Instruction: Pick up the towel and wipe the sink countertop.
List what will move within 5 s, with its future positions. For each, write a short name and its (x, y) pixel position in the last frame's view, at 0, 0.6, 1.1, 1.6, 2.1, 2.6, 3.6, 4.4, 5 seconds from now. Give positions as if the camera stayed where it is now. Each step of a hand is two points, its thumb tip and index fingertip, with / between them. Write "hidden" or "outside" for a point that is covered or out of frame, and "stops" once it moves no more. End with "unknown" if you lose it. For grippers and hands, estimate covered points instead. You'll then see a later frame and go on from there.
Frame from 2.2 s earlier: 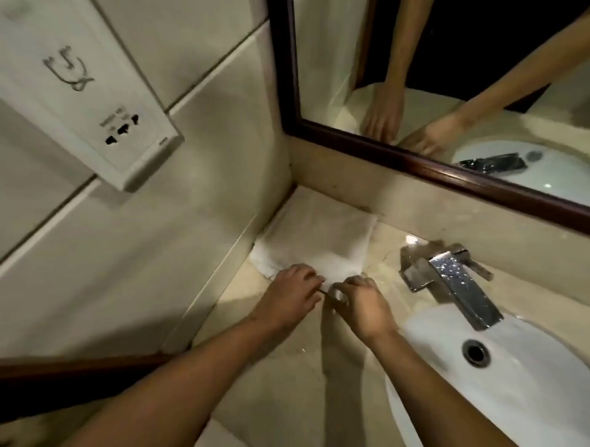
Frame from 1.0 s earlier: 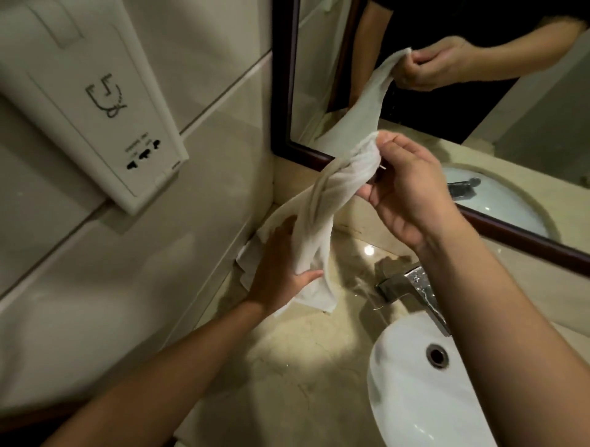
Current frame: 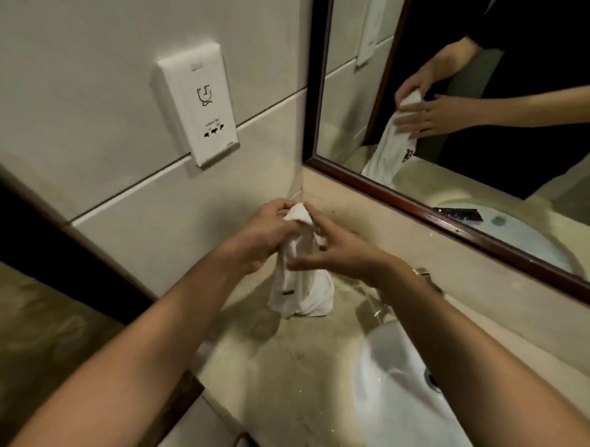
white towel with dark red flower emblem: (301, 269) (290, 202) (282, 240) (269, 263) (264, 271) (262, 278) (292, 333) (345, 374) (325, 378)
left hand: (301, 233)/(305, 209) (296, 292)/(271, 229) (245, 287)/(231, 251) (237, 306)/(243, 282) (238, 308)/(240, 283) (208, 313)/(226, 291) (279, 400)/(273, 371) outside/(353, 421) outside/(331, 425)
right hand: (288, 262)/(302, 206) (304, 154)/(295, 149) (321, 204)/(323, 207) (282, 235)/(297, 218) (286, 243)/(294, 229) (286, 253)/(292, 246) (306, 304)/(314, 288) (338, 331)/(342, 309) (315, 332)/(325, 314)

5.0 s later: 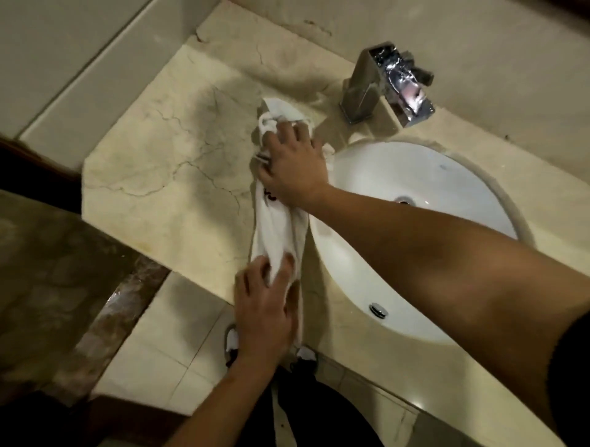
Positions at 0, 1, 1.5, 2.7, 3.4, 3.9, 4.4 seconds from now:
white towel with dark red flower emblem: (278, 217) (237, 102) (273, 57) (294, 39) (296, 43) (288, 50) (264, 71)
left hand: (293, 283)/(286, 258) (208, 111)/(211, 96) (250, 51)/(244, 21) (259, 37)/(275, 18) (282, 33)/(273, 26) (264, 43)/(256, 44) (237, 61)/(233, 53)
right hand: (258, 163)/(272, 143) (265, 73)/(281, 64) (289, 68)/(329, 46) (326, 47)/(347, 47) (314, 43)/(329, 34) (311, 52)/(329, 59) (289, 76)/(313, 63)

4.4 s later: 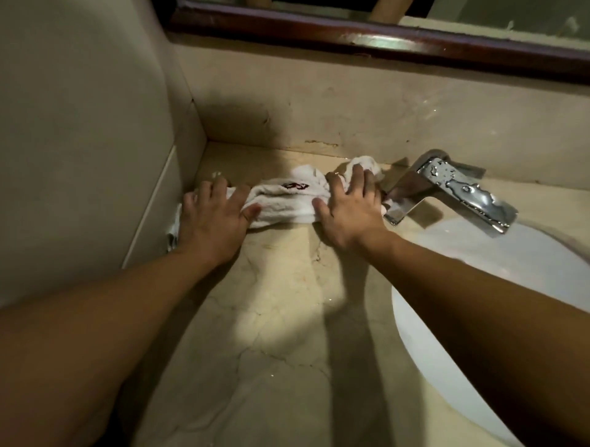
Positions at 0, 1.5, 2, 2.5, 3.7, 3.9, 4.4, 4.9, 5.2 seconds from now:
white towel with dark red flower emblem: (284, 200) (279, 282) (310, 362) (350, 393) outside outside outside outside outside
left hand: (254, 202)/(240, 189) (346, 245)/(353, 218) (364, 299)/(358, 266) (381, 313)/(354, 273) (437, 406)/(415, 362) (441, 416)/(418, 370) outside/(521, 438) outside/(555, 439) outside
right hand: (316, 199)/(330, 174) (215, 357)/(228, 311) outside/(310, 424) outside outside outside outside outside outside

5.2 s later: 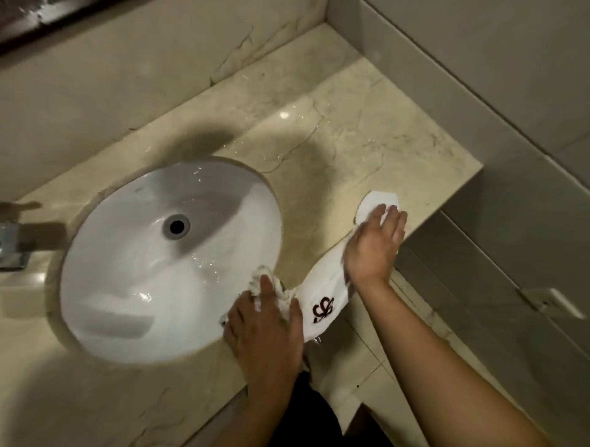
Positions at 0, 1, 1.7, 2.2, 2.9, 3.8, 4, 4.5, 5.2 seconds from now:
white towel with dark red flower emblem: (324, 290) (375, 217) (391, 195) (385, 195) (356, 141) (301, 207) (306, 207) (354, 172) (348, 120)
left hand: (293, 303)/(263, 280) (350, 229)/(314, 224) (368, 206)/(330, 203) (353, 198)/(324, 196) (341, 169)/(317, 180) (304, 241)/(290, 262) (308, 242)/(291, 261) (337, 192)/(307, 202) (343, 132)/(315, 129)
right hand: (362, 225)/(386, 207) (411, 148)/(424, 134) (440, 154)/(441, 141) (416, 133)/(419, 116) (339, 77)/(329, 66) (234, 166)/(219, 174) (258, 153)/(246, 154) (361, 114)/(369, 92) (344, 79)/(356, 48)

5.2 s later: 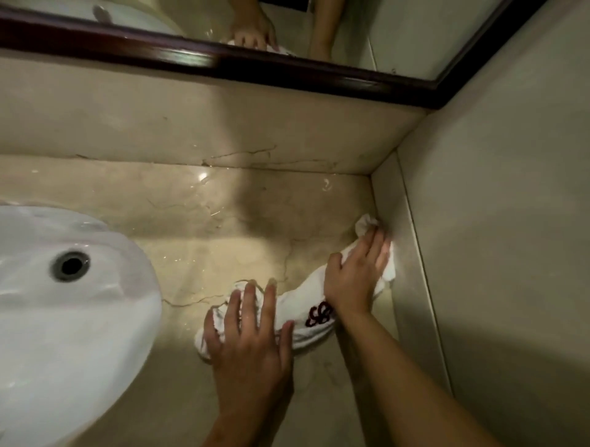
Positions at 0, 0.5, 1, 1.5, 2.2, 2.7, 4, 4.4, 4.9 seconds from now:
white towel with dark red flower emblem: (309, 304) (318, 267) (297, 279) (200, 296) (240, 305) (279, 286) (241, 284) (244, 217) (190, 189)
left hand: (287, 322)/(266, 290) (303, 289)/(284, 265) (280, 307)/(270, 290) (196, 338)/(186, 319) (231, 355)/(219, 338) (275, 330)/(262, 313) (245, 211)/(226, 181) (210, 196)/(208, 163) (117, 187)/(126, 165)
right hand: (340, 254)/(375, 230) (331, 216)/(367, 188) (293, 219)/(305, 181) (154, 240)/(147, 205) (243, 235)/(244, 202) (266, 223)/(262, 193) (220, 328)/(233, 271) (271, 263)/(273, 223) (240, 220)/(229, 192)

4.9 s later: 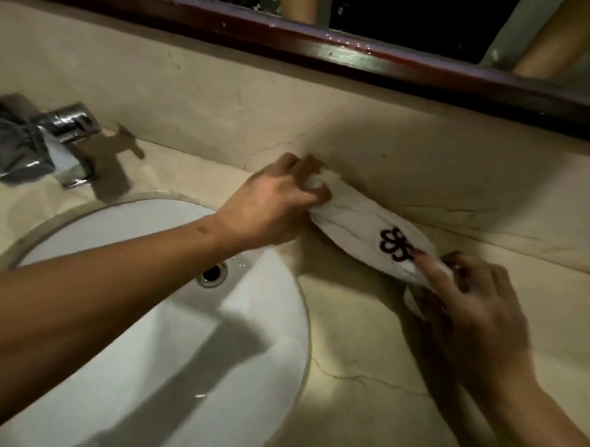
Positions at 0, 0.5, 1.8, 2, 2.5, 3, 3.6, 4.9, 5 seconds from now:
white towel with dark red flower emblem: (378, 235) (279, 189) (230, 171) (224, 172) (213, 174) (213, 167) (345, 197) outside outside
left hand: (303, 213)/(317, 193) (203, 187)/(210, 158) (192, 144)/(155, 130) (181, 150)/(157, 142) (166, 155)/(147, 153) (169, 140)/(146, 134) (304, 173)/(277, 162) outside outside
right hand: (428, 289)/(425, 251) (318, 230)/(309, 192) (250, 199)/(242, 175) (239, 197)/(236, 178) (257, 201)/(241, 180) (241, 197)/(230, 177) (391, 238)/(375, 207) outside outside

